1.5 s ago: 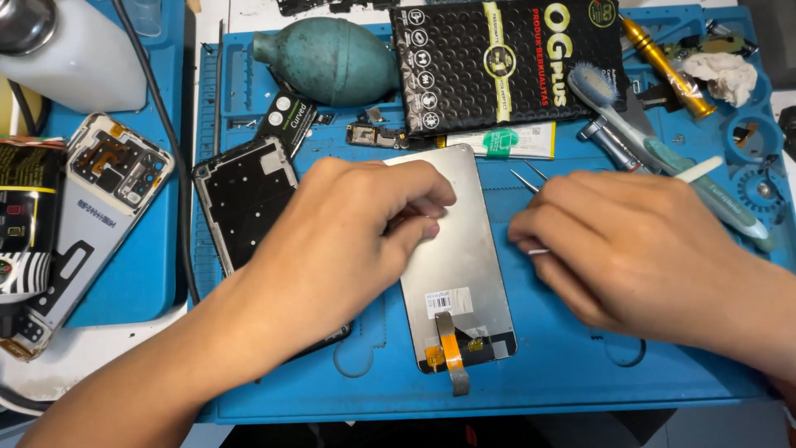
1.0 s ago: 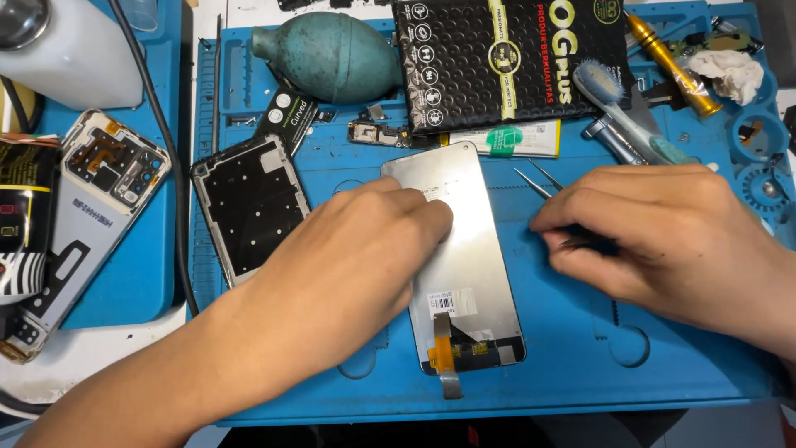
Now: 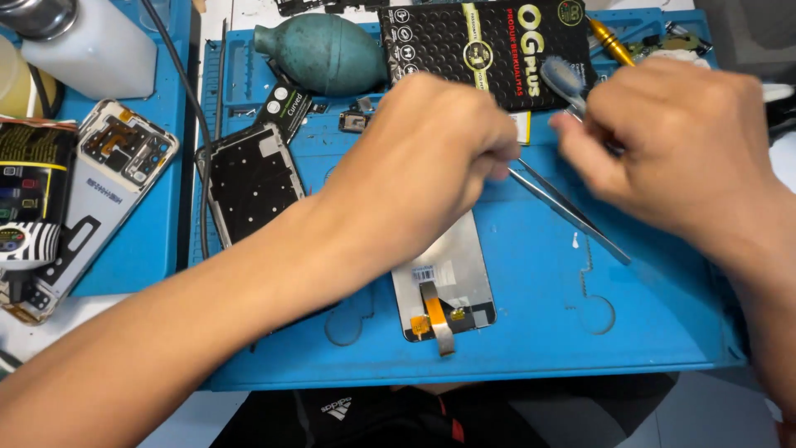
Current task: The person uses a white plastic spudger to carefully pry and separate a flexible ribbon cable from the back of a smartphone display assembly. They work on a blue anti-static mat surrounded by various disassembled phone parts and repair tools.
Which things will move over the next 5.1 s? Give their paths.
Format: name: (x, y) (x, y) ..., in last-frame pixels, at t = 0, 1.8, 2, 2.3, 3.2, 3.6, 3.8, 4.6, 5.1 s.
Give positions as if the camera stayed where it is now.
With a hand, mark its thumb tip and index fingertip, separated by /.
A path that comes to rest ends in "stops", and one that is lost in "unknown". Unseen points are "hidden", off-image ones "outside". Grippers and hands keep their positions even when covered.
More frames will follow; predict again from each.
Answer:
white plastic spudger: hidden hidden hidden hidden hidden hidden (663, 180) (584, 205) (569, 205)
right hand: (565, 110)/(615, 142) (648, 39)/(651, 3) (643, 47)/(636, 44) (606, 63)/(620, 37) (558, 117)/(580, 43) (605, 138)/(584, 85) (526, 244)/(474, 227) (459, 262)/(454, 249) (448, 266)/(445, 260)

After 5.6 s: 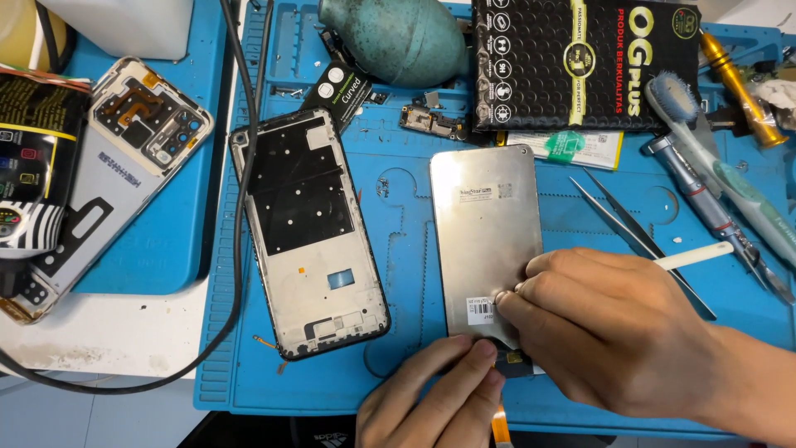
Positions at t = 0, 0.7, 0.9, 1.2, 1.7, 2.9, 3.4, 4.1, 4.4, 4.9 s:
white plastic spudger: (678, 260) (670, 258) (667, 255) (677, 270) (670, 269) (682, 286) (683, 285) (663, 275) (654, 283) (680, 285)
left hand: (497, 375)/(504, 374) (498, 369)/(497, 375) (500, 370)/(498, 379) (498, 370)/(497, 381) (497, 371)/(498, 376) (497, 367)/(496, 383) (498, 368)/(499, 378) (496, 363)/(497, 378) (485, 363)/(492, 385) (500, 384)/(498, 387)
right hand: (518, 321)/(509, 307) (522, 345)/(503, 313) (522, 341)/(501, 313) (514, 339)/(508, 317) (518, 348)/(507, 321) (517, 341)/(508, 314) (517, 324)/(510, 311) (508, 349)/(504, 324) (509, 376)/(503, 340) (517, 322)/(509, 306)

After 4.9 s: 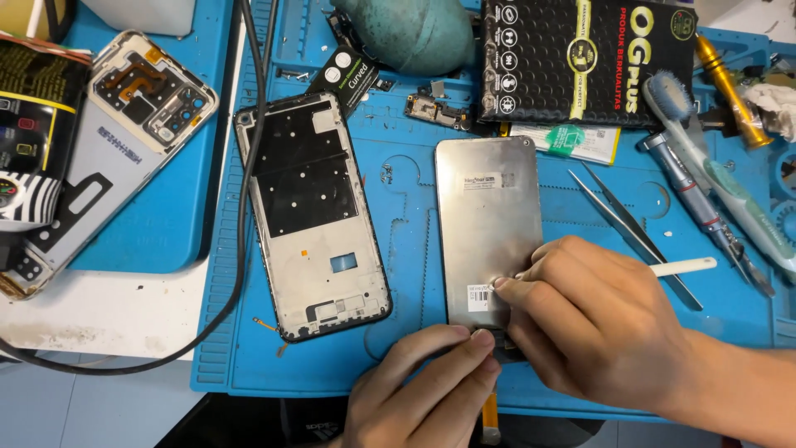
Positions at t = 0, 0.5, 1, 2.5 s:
white plastic spudger: (669, 269) (671, 264) (642, 272) hidden
silver phone display assembly with orange ribbon cable: (491, 251) (490, 251) (492, 254) (490, 233)
left hand: (495, 363)/(493, 367) (497, 354)/(495, 365) (494, 347)/(492, 364) (532, 285)/(500, 336)
right hand: (513, 305)/(505, 290) (505, 299)/(503, 289) (490, 347)/(490, 321) (595, 249)/(605, 217)

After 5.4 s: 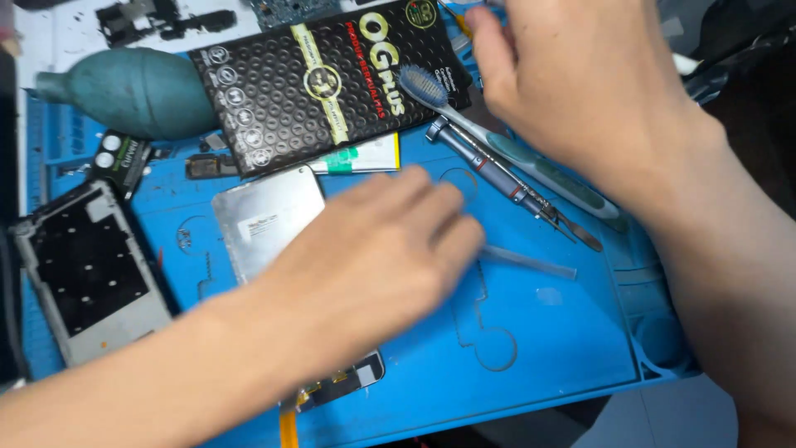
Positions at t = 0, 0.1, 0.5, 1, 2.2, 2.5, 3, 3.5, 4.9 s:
white plastic spudger: hidden hidden (655, 78) (652, 71) (506, 177) (466, 206) (432, 212) (434, 257) (433, 263)
silver phone display assembly with orange ribbon cable: (292, 255) (292, 255) (292, 255) (292, 255) (292, 255) (310, 295) (313, 291) stops
left hand: (443, 252)/(436, 251) (466, 265)/(450, 270) (399, 201)/(412, 203) (407, 187)/(410, 192) (279, 232)/(261, 211) (257, 307)/(241, 261) (284, 319)/(267, 291) (281, 321)/(271, 285) (287, 317)/(287, 271)

